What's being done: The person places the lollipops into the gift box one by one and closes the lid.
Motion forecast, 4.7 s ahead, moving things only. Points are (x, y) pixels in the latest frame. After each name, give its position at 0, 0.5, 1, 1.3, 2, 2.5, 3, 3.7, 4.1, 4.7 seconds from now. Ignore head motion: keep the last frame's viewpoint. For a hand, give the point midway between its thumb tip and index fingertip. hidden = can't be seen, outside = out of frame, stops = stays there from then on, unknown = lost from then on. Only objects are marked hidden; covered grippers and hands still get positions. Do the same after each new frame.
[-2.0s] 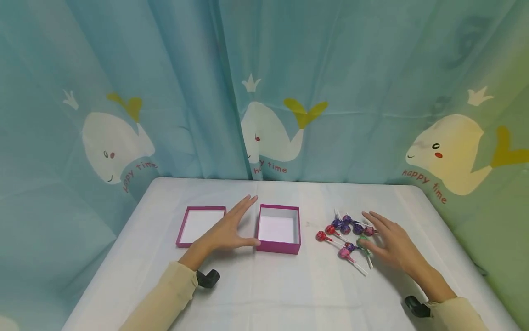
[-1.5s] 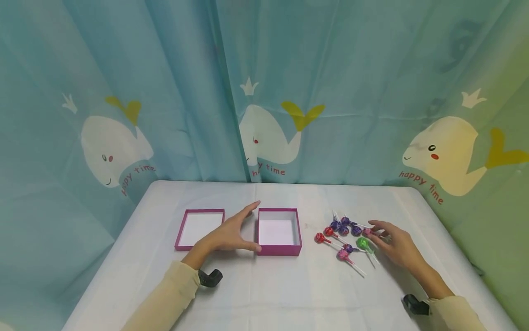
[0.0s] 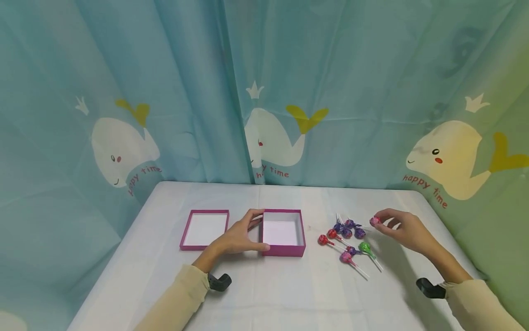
pink lollipop: (375, 222) (352, 202) (318, 195) (296, 199) (273, 219) (270, 227) (268, 231) stops
right hand: (375, 225) (352, 205) (319, 199) (296, 202) (274, 222) (269, 229) (269, 234) (267, 234) (270, 228) (288, 211)

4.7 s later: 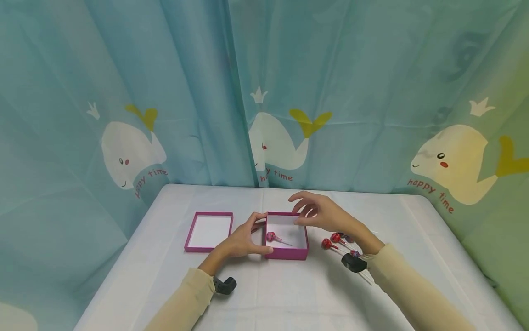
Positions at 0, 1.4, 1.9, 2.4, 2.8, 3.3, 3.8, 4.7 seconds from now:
green lollipop: (369, 251) (369, 251) (367, 250) (368, 251) (368, 251) (368, 248) (352, 227) (297, 207)
right hand: (291, 214) (369, 247) (368, 251) (368, 252) (368, 252) (368, 249) (352, 230) (297, 210)

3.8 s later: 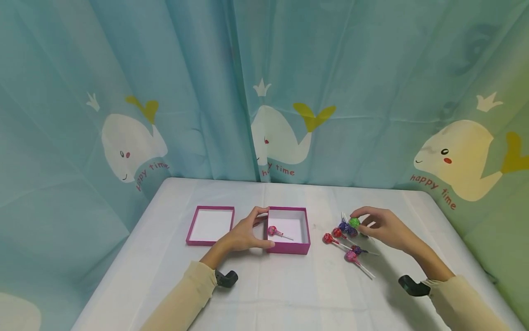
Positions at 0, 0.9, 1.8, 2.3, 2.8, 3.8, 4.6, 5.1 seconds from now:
green lollipop: (355, 222) (299, 201) (278, 218) (275, 224) stops
right hand: (354, 225) (299, 204) (277, 221) (274, 225) (274, 226) (280, 216) (321, 210) (334, 225)

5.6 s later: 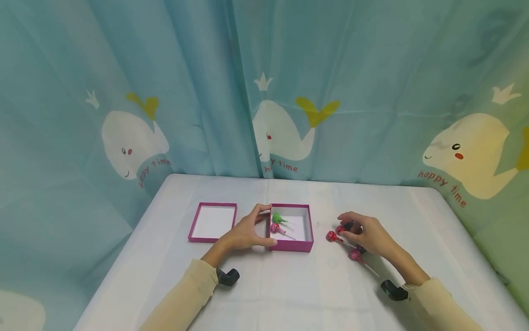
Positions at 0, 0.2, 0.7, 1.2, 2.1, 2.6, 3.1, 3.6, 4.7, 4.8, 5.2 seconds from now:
red lollipop: (340, 231) (340, 230) (340, 231) (341, 229) (321, 204) (305, 199) (285, 205) (278, 218) (275, 230) stops
right hand: (340, 230) (340, 230) (341, 233) (341, 230) (321, 207) (304, 201) (285, 207) (278, 220) (276, 233) (276, 233) (279, 226)

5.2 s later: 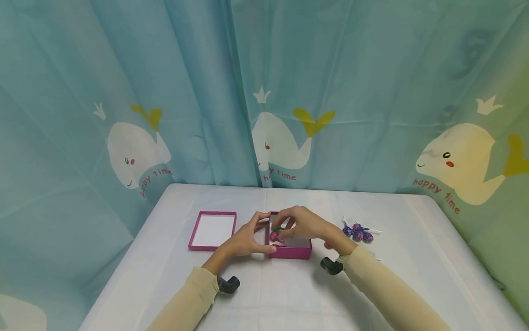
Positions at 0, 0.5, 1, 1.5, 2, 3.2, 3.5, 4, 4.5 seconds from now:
red lollipop: (328, 246) (328, 246) (328, 246) (328, 246) (329, 242) (329, 242) (330, 235) (320, 217) (301, 206)
right hand: (278, 233) (298, 218) (321, 225) (327, 242) (328, 245) (329, 245) (332, 238) (320, 220) (301, 210)

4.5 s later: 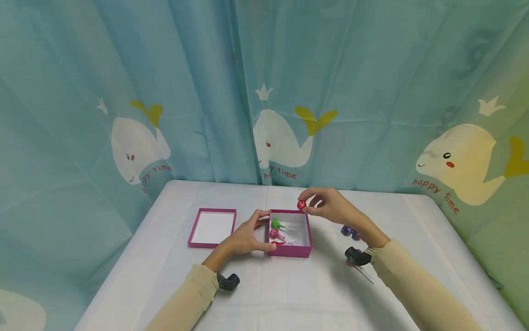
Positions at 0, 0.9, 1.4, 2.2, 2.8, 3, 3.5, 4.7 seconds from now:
red lollipop: (302, 204) (279, 221) (276, 227) (274, 231) (273, 232) (274, 233) (275, 238) (275, 238)
right hand: (301, 208) (278, 224) (276, 231) (275, 235) (275, 235) (275, 236) (276, 230) (339, 229)

